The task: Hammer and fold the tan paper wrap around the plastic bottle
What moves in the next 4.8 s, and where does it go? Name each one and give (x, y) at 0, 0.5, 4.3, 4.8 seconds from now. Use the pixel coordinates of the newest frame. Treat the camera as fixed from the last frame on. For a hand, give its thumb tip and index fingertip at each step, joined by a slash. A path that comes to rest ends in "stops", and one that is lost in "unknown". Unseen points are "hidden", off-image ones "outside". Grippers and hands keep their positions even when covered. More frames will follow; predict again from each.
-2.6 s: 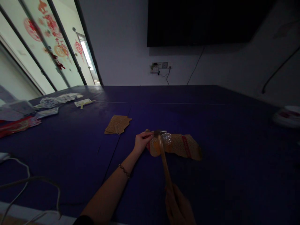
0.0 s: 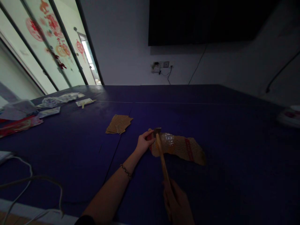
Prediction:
wooden-handled hammer: (163, 161) (167, 163) hidden (236, 174)
left hand: (156, 139)/(154, 131) (155, 139)/(155, 130) (150, 135)/(149, 130) (150, 135)/(149, 130)

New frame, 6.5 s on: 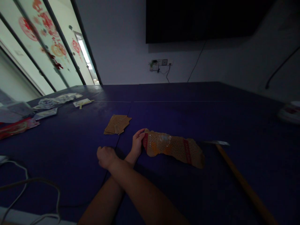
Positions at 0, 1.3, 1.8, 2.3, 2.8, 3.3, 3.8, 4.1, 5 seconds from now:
tan cardboard wrap with red stripes: (172, 147) (171, 138) (174, 137) (175, 139) stops
left hand: (146, 134)/(145, 130) (149, 139)/(148, 137) (154, 145)/(153, 137) (155, 145)/(153, 137) (156, 147)/(154, 140) (156, 147)/(154, 142) (156, 147)/(153, 143) (156, 147)/(153, 143) (155, 144)/(154, 143)
right hand: (101, 159)/(100, 154) (166, 147)/(162, 148) (166, 147)/(161, 148) (165, 149)/(161, 151) (161, 150)/(158, 149) (161, 150)/(156, 149) (161, 151)/(157, 149) (160, 151)/(156, 149) (156, 149)/(154, 148)

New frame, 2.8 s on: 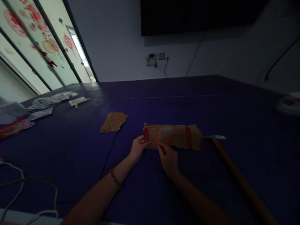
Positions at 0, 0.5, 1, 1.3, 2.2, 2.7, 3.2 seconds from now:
right hand: (158, 146)/(155, 145) (157, 147)/(153, 145) (157, 147)/(153, 145) (156, 147)/(152, 146) (152, 145)/(151, 145) (151, 143)/(151, 147) (152, 142)/(150, 145)

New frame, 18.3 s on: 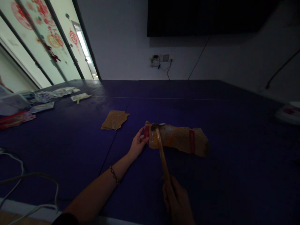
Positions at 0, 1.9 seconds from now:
wooden-handled hammer: (163, 157) (181, 163)
right hand: (165, 182)/(161, 180) (188, 196)/(189, 188)

